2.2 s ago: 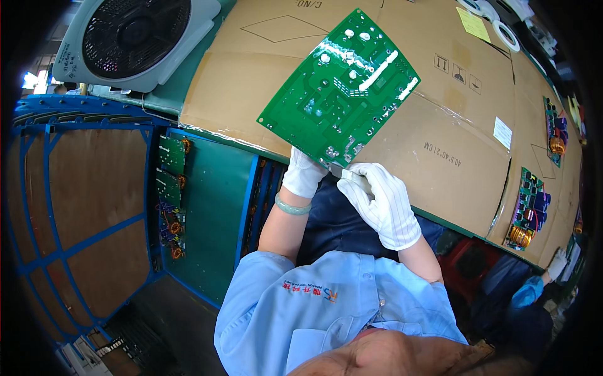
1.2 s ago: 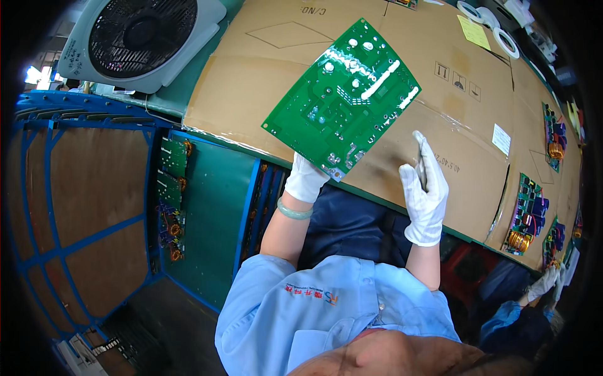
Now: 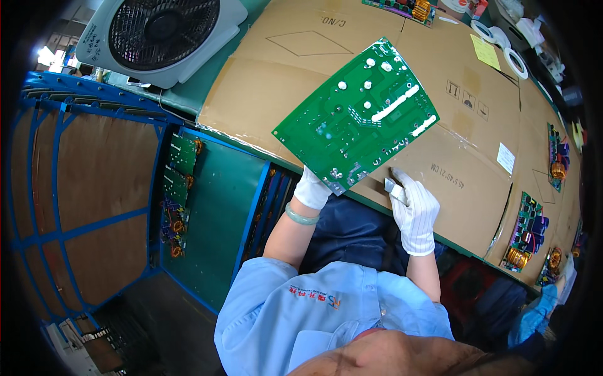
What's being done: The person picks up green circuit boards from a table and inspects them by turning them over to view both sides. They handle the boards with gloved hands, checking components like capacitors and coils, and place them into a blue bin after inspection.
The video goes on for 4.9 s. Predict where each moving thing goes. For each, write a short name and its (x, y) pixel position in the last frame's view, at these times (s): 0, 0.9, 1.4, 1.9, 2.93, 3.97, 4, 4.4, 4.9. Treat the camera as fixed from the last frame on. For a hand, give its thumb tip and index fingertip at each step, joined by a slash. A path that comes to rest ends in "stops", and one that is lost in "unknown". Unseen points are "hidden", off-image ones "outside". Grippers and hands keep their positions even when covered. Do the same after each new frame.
green circuit board with capacitors and coil: (358, 116) (354, 122) (351, 118) (201, 229) (199, 277) (173, 269) stops
small flat metal blade tool: (395, 190) (390, 193) (396, 192) (425, 170) hidden hidden hidden hidden hidden
left hand: (315, 137)/(346, 121) (347, 172)/(346, 143) (313, 147)/(337, 131) (210, 234)/(212, 235) (207, 281)/(200, 291) (198, 251)/(199, 248) (207, 244)/(209, 239) (323, 208)/(333, 205) (390, 158)/(395, 160)
right hand: (392, 188)/(396, 171) (389, 189)/(395, 179) (390, 186)/(394, 174) (415, 170)/(419, 161) (501, 135)/(491, 128) (465, 157)/(469, 142) (465, 158)/(469, 143) (473, 205)/(479, 189) (503, 253)/(526, 252)

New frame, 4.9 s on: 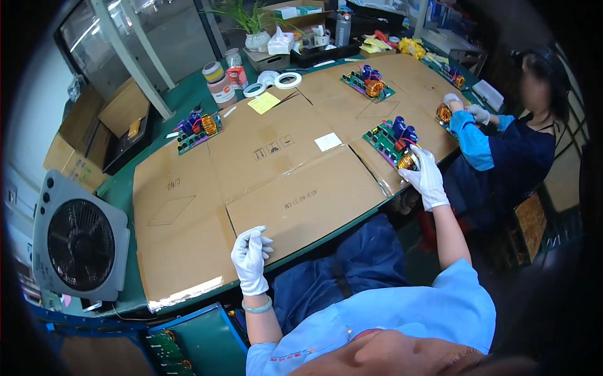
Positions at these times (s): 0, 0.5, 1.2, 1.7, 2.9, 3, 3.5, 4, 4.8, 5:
green circuit board with capacitors and coil: (394, 143) (356, 157) (289, 223) (289, 227) (292, 227) (291, 226) (291, 226) (289, 225) (292, 226) (294, 228)
left hand: (254, 231)/(262, 229) (258, 232)/(264, 231) (260, 231)/(240, 209) (290, 236)/(278, 206) (296, 258)/(260, 203) (295, 254)/(260, 202) (289, 240)/(262, 204) (271, 233)/(240, 206) (246, 227)/(229, 215) (237, 240)/(229, 230)
right hand: (403, 172)/(413, 147) (373, 184)/(374, 162) (339, 230)/(314, 198) (342, 240)/(318, 208) (340, 236)/(316, 203) (340, 236)/(315, 203) (339, 236)/(315, 203) (337, 233)/(314, 200) (338, 233)/(316, 201) (339, 235)/(318, 204)

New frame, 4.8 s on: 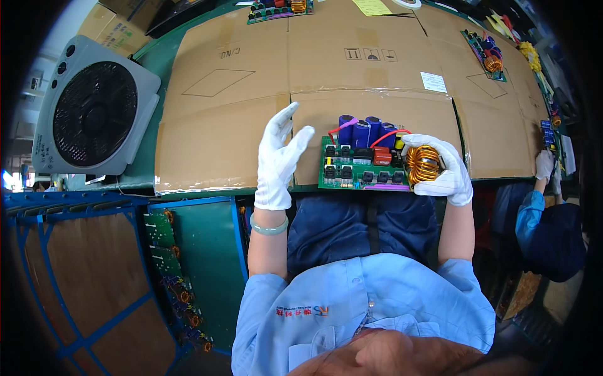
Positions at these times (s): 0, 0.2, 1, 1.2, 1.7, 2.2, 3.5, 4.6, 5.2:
green circuit board with capacitors and coil: (375, 160) (374, 161) (337, 135) (337, 131) (310, 140) (302, 137) (235, 331) (231, 334) hidden
small flat metal blade tool: hidden hidden hidden hidden (404, 145) (398, 141) hidden hidden (418, 76)
left hand: (312, 131)/(294, 108) (294, 142)/(286, 126) (357, 181)/(348, 157) (353, 174)/(353, 141) (304, 176)/(287, 147) (288, 160)/(271, 151) (231, 321)/(232, 329) (227, 326)/(228, 337) (247, 195)/(227, 195)
right hand: (414, 192)/(408, 143) (413, 194)/(407, 147) (376, 164)/(383, 135) (405, 132)/(405, 119) (392, 140)/(393, 128) (391, 138)/(391, 127) (422, 95)/(419, 84) (428, 79)/(422, 70) (414, 81)/(414, 74)

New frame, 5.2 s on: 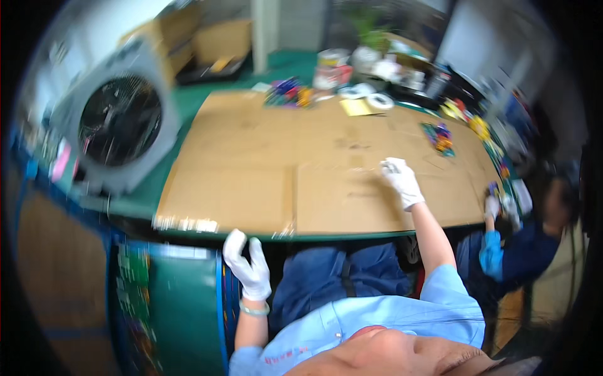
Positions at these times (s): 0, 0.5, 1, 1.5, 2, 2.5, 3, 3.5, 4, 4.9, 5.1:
green circuit board with capacitors and coil: (439, 139) (446, 139) (441, 140) (407, 166) (387, 187) (380, 174) (385, 171) (362, 184) (365, 176) (370, 180) (372, 184)
small flat metal blade tool: (388, 166) (443, 153) (439, 152) (394, 212) (401, 191) (386, 214) (408, 207) (410, 210) (420, 198) (340, 211) (337, 208)
left hand: (256, 241)/(242, 236) (299, 217)/(295, 203) (303, 217)/(300, 204) (325, 222)/(322, 207) (348, 233)/(348, 229) (343, 234)/(344, 216) (334, 231)/(338, 221) (335, 235)/(337, 230) (333, 222)/(327, 190) (346, 227)/(332, 207) (344, 231)/(327, 206)
right hand: (385, 170)/(385, 165) (441, 152)/(446, 146) (436, 160)/(443, 149) (386, 211)/(393, 189) (392, 185)/(393, 175) (371, 217)/(372, 207) (403, 214)/(393, 219) (404, 216)/(397, 222) (404, 197)/(396, 193) (344, 218)/(348, 215) (342, 215)/(344, 214)

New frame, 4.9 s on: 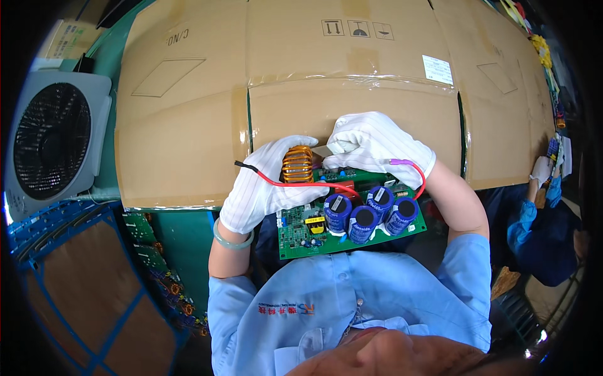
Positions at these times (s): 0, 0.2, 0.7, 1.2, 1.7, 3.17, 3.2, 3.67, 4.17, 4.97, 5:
green circuit board with capacitors and coil: (347, 205) (348, 202) (348, 200) (347, 202) (349, 200) (341, 210) (340, 208) (312, 189) (316, 188) (342, 194) (344, 194)
small flat metal blade tool: (325, 150) (321, 142) (325, 133) (364, 153) (364, 131) (367, 160) (366, 159) (374, 124) (382, 124) (404, 157) (405, 157)
left hand: (329, 194)/(311, 145) (327, 195)/(302, 143) (328, 196)/(309, 144) (327, 194)/(310, 145) (327, 193)/(309, 145) (315, 192)/(297, 145) (315, 192)/(296, 145) (300, 167)/(288, 134) (303, 169)/(290, 136) (313, 180)/(305, 142) (314, 180)/(307, 142)
right hand: (331, 167)/(340, 156) (328, 159)/(335, 150) (329, 146)/(341, 140) (363, 164)/(372, 155) (362, 145)/(384, 140) (367, 194)/(383, 165) (366, 193)/(381, 164) (375, 163)/(392, 154) (381, 163)/(393, 156) (395, 175)/(389, 151) (398, 175)/(392, 150)

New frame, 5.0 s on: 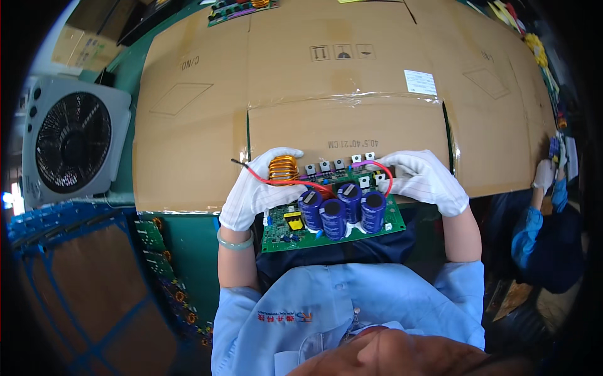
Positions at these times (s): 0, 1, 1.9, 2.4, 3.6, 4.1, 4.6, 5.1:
green circuit board with capacitors and coil: (331, 203) (335, 207) (330, 170) (322, 152) (347, 203) (345, 199) stops
small flat metal blade tool: (388, 167) (411, 153) (414, 142) hidden hidden hidden hidden hidden
left hand: (303, 190)/(298, 157) (312, 200)/(300, 160) (301, 179)/(265, 153) (335, 222)/(316, 189) (341, 212)/(330, 148) (330, 183)/(327, 145) (323, 203)/(326, 155) (275, 167)/(266, 138)
right hand: (382, 184)/(376, 161) (398, 147)/(405, 135) (402, 140)/(409, 131) (432, 149)/(431, 140) (382, 225)/(382, 170) (383, 222)/(383, 163) (386, 222)/(387, 162) (387, 219)/(388, 155)

